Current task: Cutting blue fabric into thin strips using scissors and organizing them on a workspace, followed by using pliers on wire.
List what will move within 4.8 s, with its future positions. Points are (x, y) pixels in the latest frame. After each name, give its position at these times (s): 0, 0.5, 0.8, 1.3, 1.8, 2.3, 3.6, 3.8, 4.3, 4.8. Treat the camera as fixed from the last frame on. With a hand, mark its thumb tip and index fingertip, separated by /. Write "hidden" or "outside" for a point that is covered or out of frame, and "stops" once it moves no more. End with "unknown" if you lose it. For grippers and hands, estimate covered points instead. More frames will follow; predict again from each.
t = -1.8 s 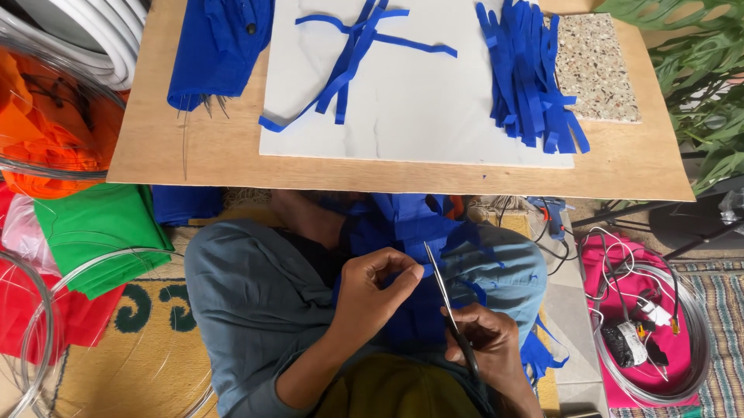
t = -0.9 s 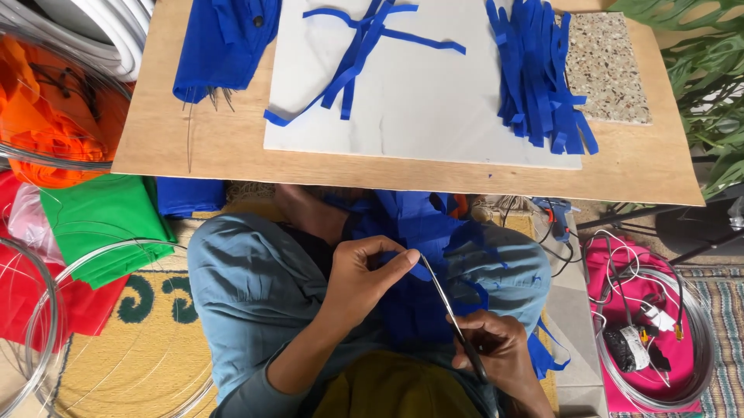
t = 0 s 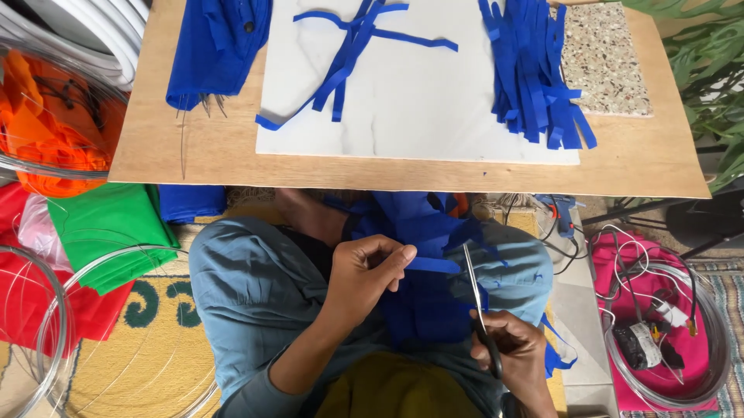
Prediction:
black-handled scissors: (481, 318) (487, 313) (493, 308) (504, 305) (475, 300) (491, 297) (459, 297) (476, 302) (517, 307) (503, 329)
thin blue fabric strip: (416, 264) (434, 223) (519, 158) (597, 39) (518, 65) hidden hidden hidden hidden hidden
thin blue fabric strip: hidden hidden hidden hidden hidden hidden (369, 21) outside (525, 116) (483, 283)
left hand: (412, 253)/(412, 263) (430, 236)/(431, 219) (537, 144)/(533, 137) outside (532, 14)/(527, 18) outside outside outside (509, 105)/(541, 61) (484, 279)/(481, 253)
right hand: (468, 351)/(473, 316) (469, 344)/(473, 310) (480, 336)/(482, 309) (494, 329)/(493, 308) (472, 319)/(472, 311) (484, 325)/(486, 305) (460, 309)/(453, 309) (471, 329)/(475, 310) (497, 347)/(501, 301) (495, 366)/(489, 320)

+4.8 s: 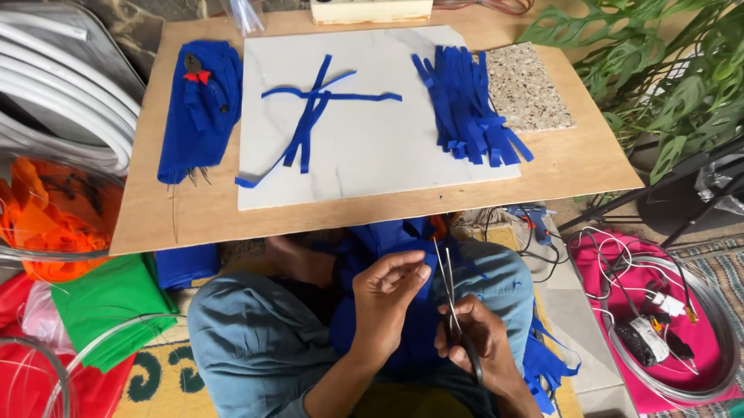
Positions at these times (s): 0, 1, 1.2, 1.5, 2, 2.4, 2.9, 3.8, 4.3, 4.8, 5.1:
black-handled scissors: (455, 318) (442, 311) (441, 310) (442, 309) (442, 309) (443, 311) (443, 311) (440, 318) (437, 323) stops
thin blue fabric strip: (428, 279) (426, 282) (425, 282) (426, 281) (427, 282) (427, 283) (426, 283) (409, 283) (393, 277) (384, 276) (382, 276)
left hand: (427, 275)/(423, 254) (422, 282)/(420, 266) (421, 282)/(420, 267) (422, 283)/(421, 269) (423, 284)/(422, 269) (423, 286)/(423, 271) (422, 286)/(422, 273) (404, 284)/(398, 257) (387, 276)/(373, 243) (381, 271)/(366, 238) (381, 273)/(366, 241)
right hand: (448, 350)/(445, 314) (431, 342)/(434, 311) (430, 342)/(433, 310) (432, 341)/(434, 312) (432, 342)/(434, 311) (432, 343)/(434, 312) (431, 345)/(434, 311) (434, 354)/(434, 319) (433, 359)/(432, 325) (431, 364)/(430, 332) (430, 365)/(430, 334)

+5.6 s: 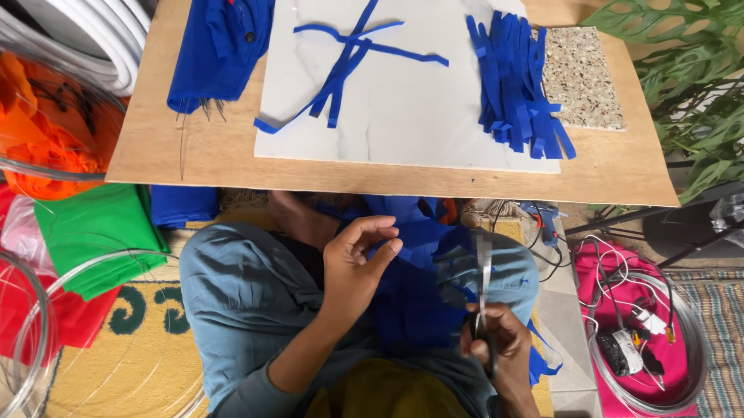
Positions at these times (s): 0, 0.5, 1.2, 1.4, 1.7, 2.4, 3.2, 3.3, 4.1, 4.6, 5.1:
black-handled scissors: (482, 308) (519, 262) (569, 267) (574, 271) (563, 271) (547, 282) (519, 275) (508, 275) (467, 292) (460, 288) (458, 286)
thin blue fabric strip: (402, 251) (460, 271) (584, 83) (570, 54) (527, 62) hidden hidden hidden hidden hidden hidden
thin blue fabric strip: (343, 64) (343, 64) (343, 64) (343, 64) (343, 64) (343, 64) outside outside (448, 258) stops
left hand: (402, 249)/(396, 222) (460, 282)/(458, 262) (591, 58)/(590, 57) (581, 5)/(583, 3) (534, 5)/(538, 10) outside outside outside (452, 256)/(453, 253) stops
right hand: (469, 341)/(469, 307) (474, 280)/(502, 258) (533, 280)/(555, 267) (540, 281)/(560, 270) (532, 283)/(549, 272) (519, 297)/(537, 285) (489, 302)/(514, 270) (477, 300)/(504, 265) (452, 332)/(458, 295) (447, 326)/(455, 295) (443, 323)/(452, 292)

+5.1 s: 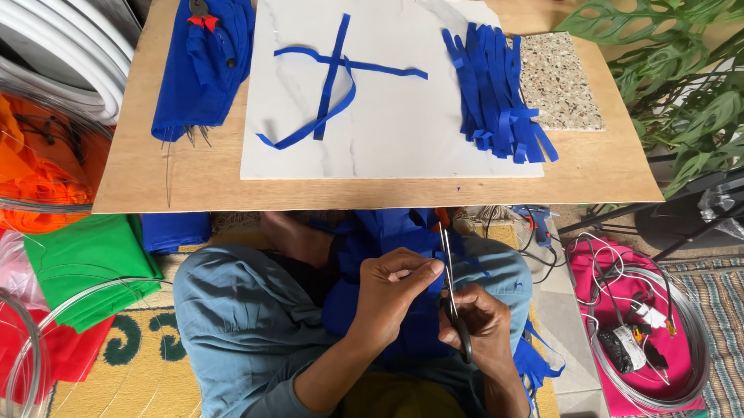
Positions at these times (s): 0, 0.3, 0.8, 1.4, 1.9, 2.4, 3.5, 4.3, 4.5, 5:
black-handled scissors: (452, 297) (451, 297) (450, 302) (449, 307) (450, 305) (449, 305) (443, 318) (443, 318) (444, 319) (451, 307)
thin blue fabric strip: (441, 272) (439, 271) (434, 277) (428, 274) (428, 274) (420, 266) (401, 267) (400, 266) (399, 266) (393, 262)
left hand: (439, 269)/(440, 270) (437, 269)/(437, 270) (429, 274)/(429, 271) (421, 270)/(425, 270) (423, 272)/(425, 271) (413, 270)/(415, 255) (397, 263)/(382, 219) (396, 263)/(381, 221) (396, 263)/(379, 221) (390, 260)/(373, 219)
right hand: (439, 335)/(447, 303) (438, 335)/(445, 305) (440, 342)/(446, 312) (437, 345)/(443, 312) (438, 341)/(444, 309) (440, 342)/(445, 312) (439, 355)/(440, 322) (439, 354)/(441, 323) (438, 354)/(440, 325) (445, 345)/(450, 316)

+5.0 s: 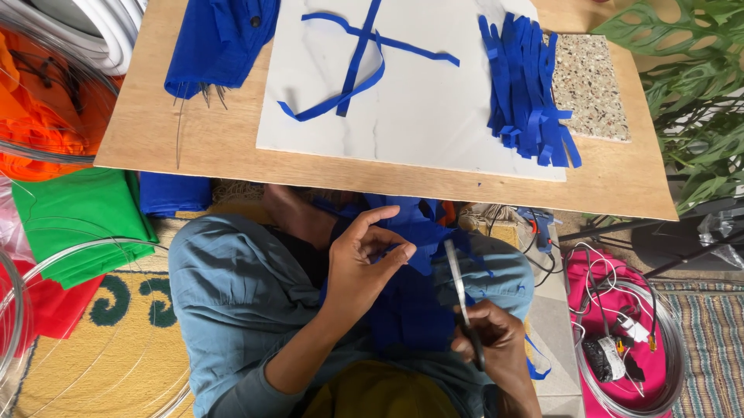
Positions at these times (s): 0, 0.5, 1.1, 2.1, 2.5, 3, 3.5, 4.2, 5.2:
black-handled scissors: (463, 307) (495, 263) (578, 265) (474, 292) (474, 293) (471, 292) (504, 283) (537, 284) (514, 286)
thin blue fabric strip: (414, 255) (444, 271) (437, 280) (469, 272) (466, 273) (461, 271) (471, 267) (581, 71) hidden
left hand: (413, 253)/(398, 210) (441, 273)/(431, 242) (433, 281)/(443, 266) (464, 285)/(467, 263) (459, 289)/(464, 265) (454, 288)/(459, 263) (473, 264)/(483, 253) (599, 6)/outside (482, 2)/(499, 5)
right hand: (453, 344)/(460, 315) (452, 285)/(483, 261) (518, 272)/(557, 259) (460, 325)/(468, 294) (460, 326)/(466, 296) (456, 323)/(465, 294) (482, 307)/(495, 282) (522, 295)/(529, 284) (495, 301)/(507, 288)

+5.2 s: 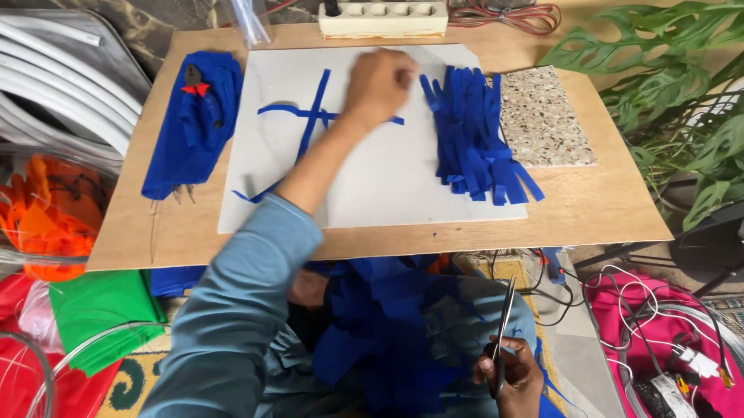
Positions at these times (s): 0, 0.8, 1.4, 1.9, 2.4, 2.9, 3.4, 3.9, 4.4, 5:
black-handled scissors: (500, 340) (473, 353) (418, 369) (387, 368) (383, 363) (386, 362) (391, 364) (391, 368) (391, 374) (393, 378)
long curled blue fabric strip: hidden (249, 139) (334, 345) (373, 337) (371, 335) (371, 332) (362, 330) (349, 327) (339, 325) (337, 327)
left hand: (395, 79)/(411, 79) (266, 78)/(262, 78) (331, 323)/(335, 311) (357, 333)/(360, 316) (356, 337)/(359, 319) (355, 336)/(358, 320) (345, 333)/(350, 314) (335, 332)/(331, 296) (324, 328)/(312, 285) (323, 327)/(309, 284)
right hand: (480, 359)/(494, 343) (452, 379)/(470, 351) outside/(410, 363) (377, 413)/(386, 368) (369, 406)/(380, 363) (374, 403)/(382, 363) (380, 406)/(387, 367) (383, 411)/(389, 373) (384, 417)/(389, 379) outside/(391, 384)

